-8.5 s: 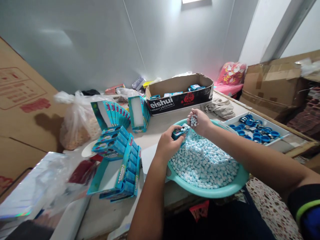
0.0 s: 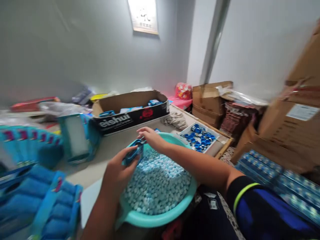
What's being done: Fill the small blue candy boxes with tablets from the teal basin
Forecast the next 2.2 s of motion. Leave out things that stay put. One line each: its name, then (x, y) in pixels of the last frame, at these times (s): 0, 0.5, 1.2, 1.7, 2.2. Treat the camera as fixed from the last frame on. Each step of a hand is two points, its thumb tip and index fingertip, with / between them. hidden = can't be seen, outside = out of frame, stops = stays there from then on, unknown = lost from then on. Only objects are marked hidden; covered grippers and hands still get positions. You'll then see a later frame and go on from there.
small blue candy box: (133, 154) (131, 157) (68, 183) (88, 200) (88, 200)
left hand: (139, 157)/(137, 148) (137, 157)/(135, 148) (88, 179)/(72, 179) (74, 198)/(64, 199) (60, 201)/(56, 201)
right hand: (138, 134)/(136, 133) (132, 143)/(133, 141) unknown

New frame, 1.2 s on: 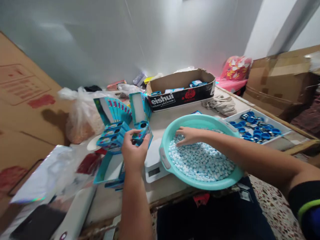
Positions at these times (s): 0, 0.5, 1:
small blue candy box: (141, 133) (151, 148) (151, 148)
left hand: (150, 135)/(141, 132) (144, 144)/(139, 142) (138, 143)/(135, 142)

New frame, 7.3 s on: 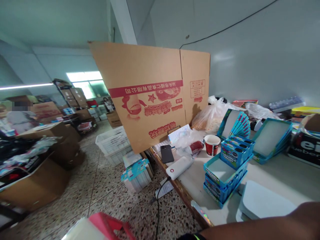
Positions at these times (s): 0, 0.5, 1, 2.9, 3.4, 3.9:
small blue candy box: hidden hidden outside (302, 187) (302, 187) (282, 183)

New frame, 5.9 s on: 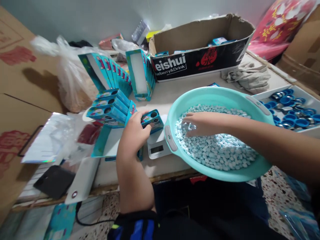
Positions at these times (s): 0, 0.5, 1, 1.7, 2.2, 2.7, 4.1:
left hand: (152, 124)/(151, 112) (129, 110)/(118, 101) (149, 115)/(140, 103) (156, 123)/(144, 104) (113, 115)/(105, 105) (102, 125)/(85, 113) (132, 114)/(132, 108)
right hand: (186, 134)/(183, 126) (192, 136)/(190, 131) (194, 134)/(195, 135) (197, 137)/(198, 136) (192, 139)/(191, 142) unknown

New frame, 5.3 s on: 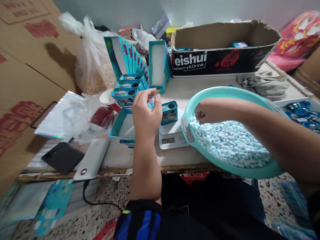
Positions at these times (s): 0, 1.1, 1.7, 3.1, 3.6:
small blue candy box: (169, 113) (169, 113) (169, 113) (128, 108) (122, 106)
left hand: (157, 96)/(158, 92) (157, 95)/(157, 92) (161, 96)/(161, 90) (139, 104)/(133, 100) (145, 116)/(124, 97)
right hand: (202, 121)/(203, 123) (185, 95)/(179, 95) (200, 101)/(210, 101) (204, 102)/(207, 105) unknown

